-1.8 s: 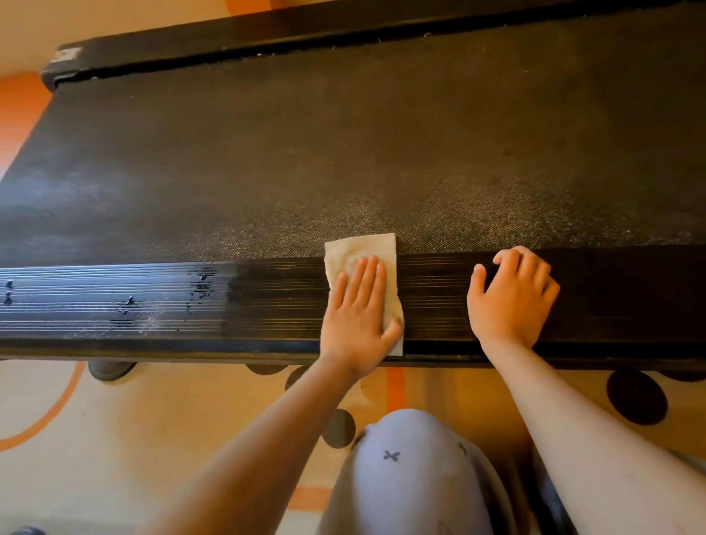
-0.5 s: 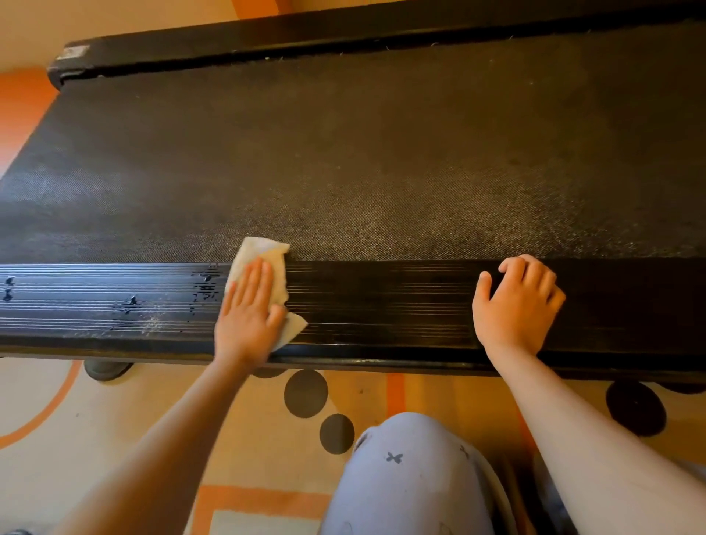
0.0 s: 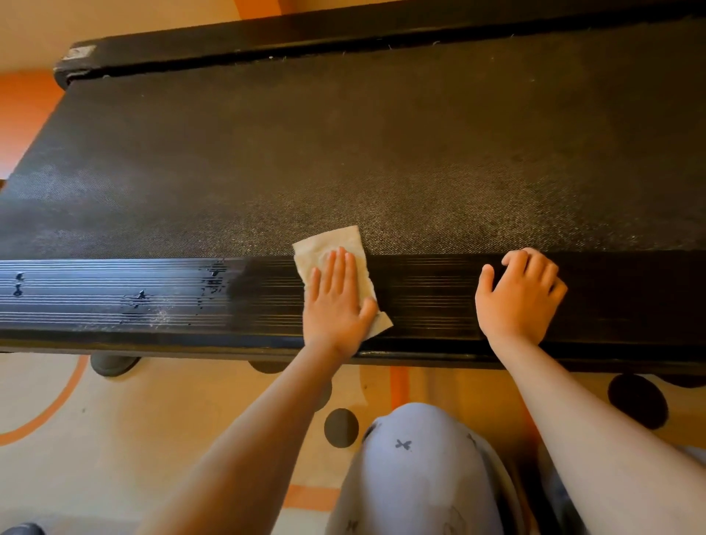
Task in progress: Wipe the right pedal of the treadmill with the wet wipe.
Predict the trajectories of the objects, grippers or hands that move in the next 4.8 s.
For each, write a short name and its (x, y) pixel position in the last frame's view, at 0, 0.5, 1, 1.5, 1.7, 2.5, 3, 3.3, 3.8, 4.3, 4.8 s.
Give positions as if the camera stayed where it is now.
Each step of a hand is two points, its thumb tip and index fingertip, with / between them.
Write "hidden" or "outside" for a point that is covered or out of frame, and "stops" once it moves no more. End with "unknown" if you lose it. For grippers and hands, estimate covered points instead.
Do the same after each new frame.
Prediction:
white wet wipe: (339, 278) (342, 293) (192, 301) (132, 295) (128, 294) (231, 280) (95, 281) (136, 288) (195, 294) (99, 296) (163, 291)
left hand: (368, 291)/(345, 249) (354, 313)/(345, 272) (208, 306)/(187, 277) (146, 292)/(126, 268) (142, 295)/(125, 270) (233, 288)/(245, 254) (108, 285)/(101, 258) (158, 289)/(146, 262) (199, 311)/(212, 271) (111, 304)/(107, 271) (183, 300)/(174, 261)
right hand: (492, 268)/(510, 265) (454, 287)/(471, 269) (373, 306)/(382, 278) (274, 300)/(289, 278) (270, 299)/(290, 278) (283, 299)/(302, 275) (285, 303)/(307, 283) (289, 304)/(309, 283) (286, 300)/(307, 279) stops

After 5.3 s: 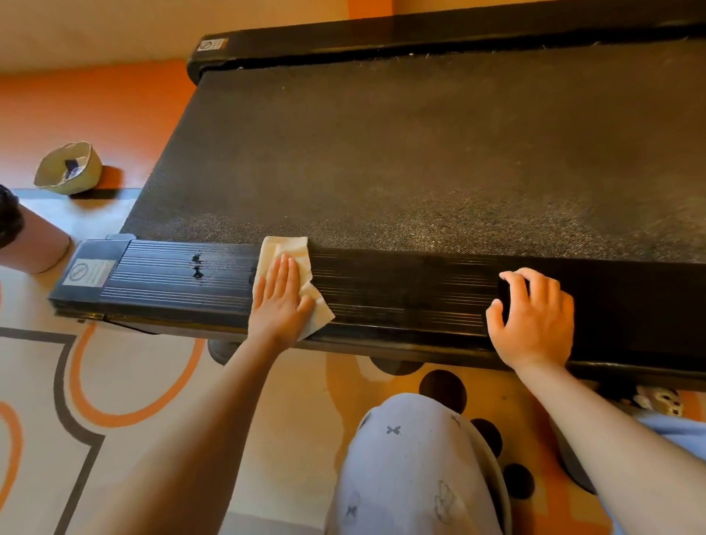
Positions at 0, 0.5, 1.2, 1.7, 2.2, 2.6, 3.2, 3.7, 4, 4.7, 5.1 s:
white wet wipe: (290, 285) (355, 286) (329, 281) (329, 280) (419, 280) (457, 271) (271, 266) (221, 259) (226, 257) (343, 274) (294, 280)
left hand: (308, 291)/(289, 258) (384, 296)/(359, 258) (349, 294)/(334, 257) (346, 296)/(337, 260) (444, 295)/(434, 256) (477, 291)/(469, 255) (287, 272)/(271, 242) (232, 259)/(217, 233) (246, 262)/(226, 238) (379, 294)/(363, 260) (311, 288)/(301, 254)
right hand: (498, 299)/(510, 279) (497, 299)/(510, 279) (498, 298)/(510, 278) (498, 299)/(510, 278) (498, 298)/(511, 278) (500, 297)/(509, 277) (439, 289)/(438, 268) (365, 285)/(371, 261) (371, 276)/(371, 259) (376, 273)/(375, 266) (376, 276)/(376, 270)

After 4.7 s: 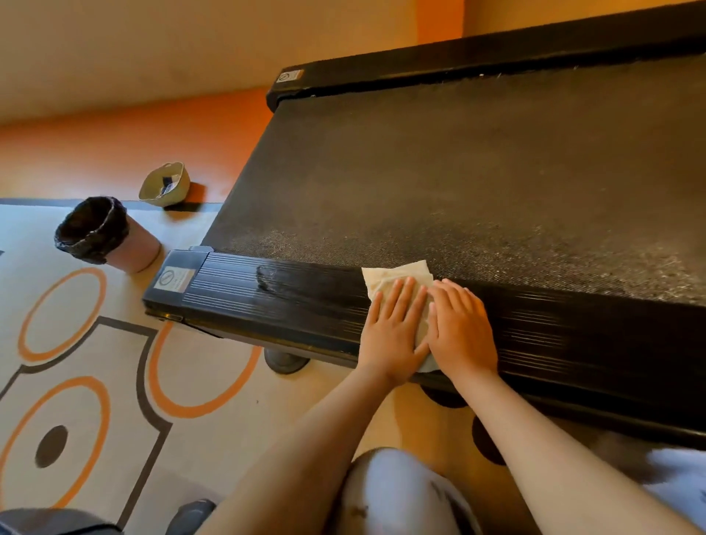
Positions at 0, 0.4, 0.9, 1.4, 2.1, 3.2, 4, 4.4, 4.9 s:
white wet wipe: (399, 300) (350, 301) (253, 283) (260, 293) (267, 255) (275, 293) (199, 279) (203, 278) (293, 271)
left hand: (437, 325)/(421, 287) (367, 311)/(359, 276) (268, 288)/(256, 262) (281, 306)/(275, 277) (281, 250)/(270, 230) (286, 304)/(288, 283) (207, 289)/(204, 273) (221, 285)/(208, 264) (307, 279)/(312, 253)
right hand: (434, 302)/(433, 293) (434, 305)/(434, 297) (323, 301)/(331, 291) (323, 300)/(335, 284) (337, 308)/(339, 290) stops

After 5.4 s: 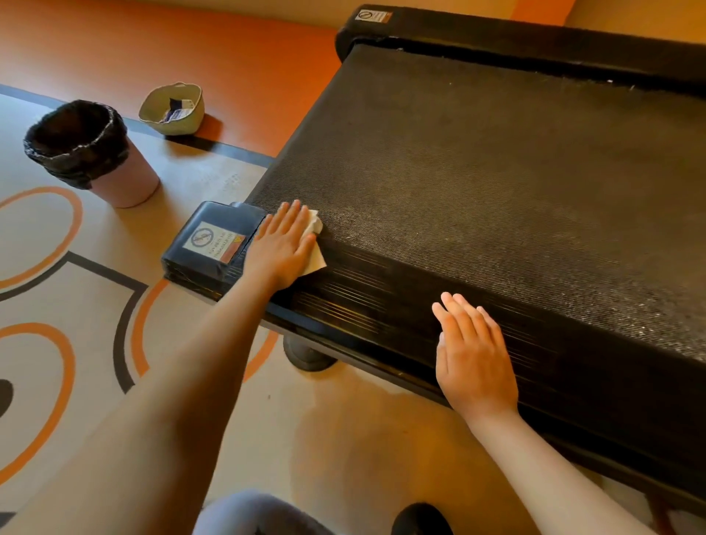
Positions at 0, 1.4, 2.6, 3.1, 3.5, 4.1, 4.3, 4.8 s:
white wet wipe: (303, 240) (275, 237) (367, 273) (371, 264) (391, 279) (431, 389) (416, 405) (296, 465)
left hand: (310, 232)/(302, 203) (291, 235)/(265, 201) (404, 282)/(389, 246) (403, 272)/(368, 232) (405, 308)/(395, 281) (417, 368)/(418, 381) (402, 364)/(399, 366) (303, 440)/(283, 441)
right hand: (444, 330)/(440, 306) (443, 330)/(441, 306) (443, 332)/(440, 308) (442, 332)/(438, 308) (444, 329)/(434, 300) (523, 452)/(500, 403) (568, 516)/(537, 460) (459, 488)/(449, 475)

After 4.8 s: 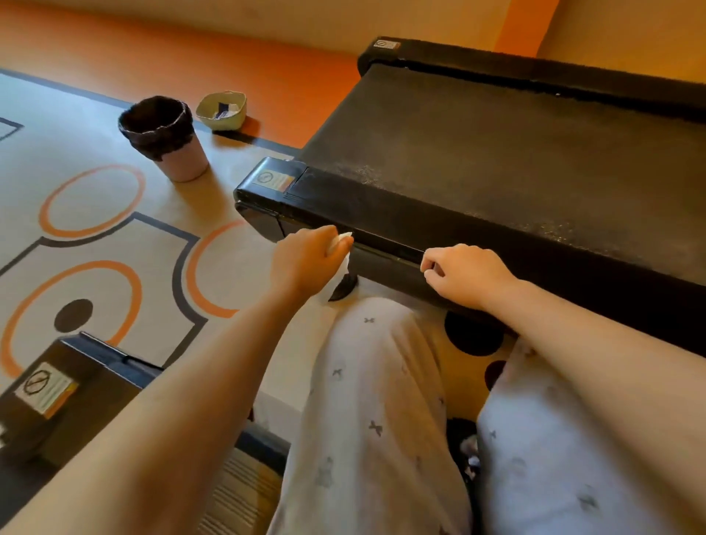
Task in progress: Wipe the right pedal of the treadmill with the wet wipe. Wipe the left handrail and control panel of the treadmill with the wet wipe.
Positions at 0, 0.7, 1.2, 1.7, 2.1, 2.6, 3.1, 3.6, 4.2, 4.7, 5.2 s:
white wet wipe: (340, 256) (205, 231) (114, 116) outside outside outside outside outside outside outside hidden
left hand: (346, 234)/(332, 247) (210, 225)/(195, 245) (121, 103)/(119, 127) outside outside outside outside outside outside outside unknown
right hand: (427, 267)/(423, 270) (253, 209)/(260, 211) (180, 93)/(185, 99) outside outside outside outside outside outside outside unknown

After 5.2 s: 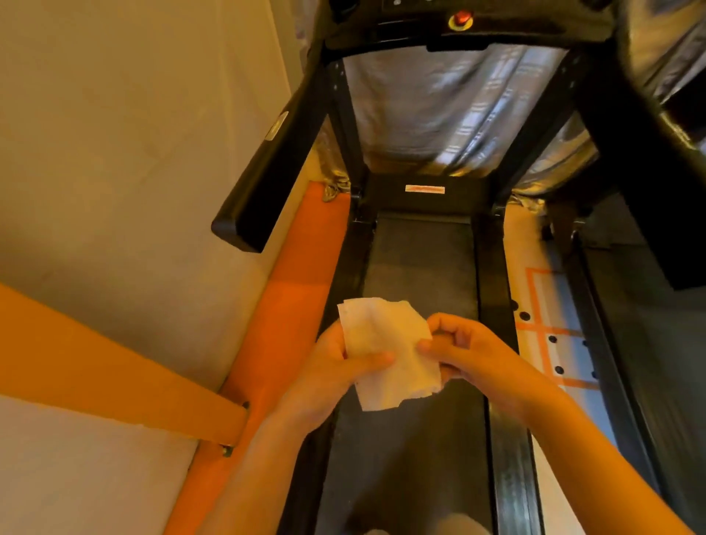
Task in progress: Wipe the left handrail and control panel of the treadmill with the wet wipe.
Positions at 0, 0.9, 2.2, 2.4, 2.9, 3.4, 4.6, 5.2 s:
white wet wipe: (388, 353) (370, 163) (319, 65) (317, 65) (325, 99) (322, 70) (321, 87) (319, 101)
left hand: (400, 354)/(384, 312) (365, 145)/(358, 143) (307, 88)/(295, 93) stops
right hand: (417, 342)/(411, 345) (377, 163)/(367, 156) (316, 52)/(319, 58) (319, 48)/(322, 58) (324, 85)/(328, 94) (323, 58)/(324, 67) (321, 81)/(322, 89) (316, 88)/(316, 102)

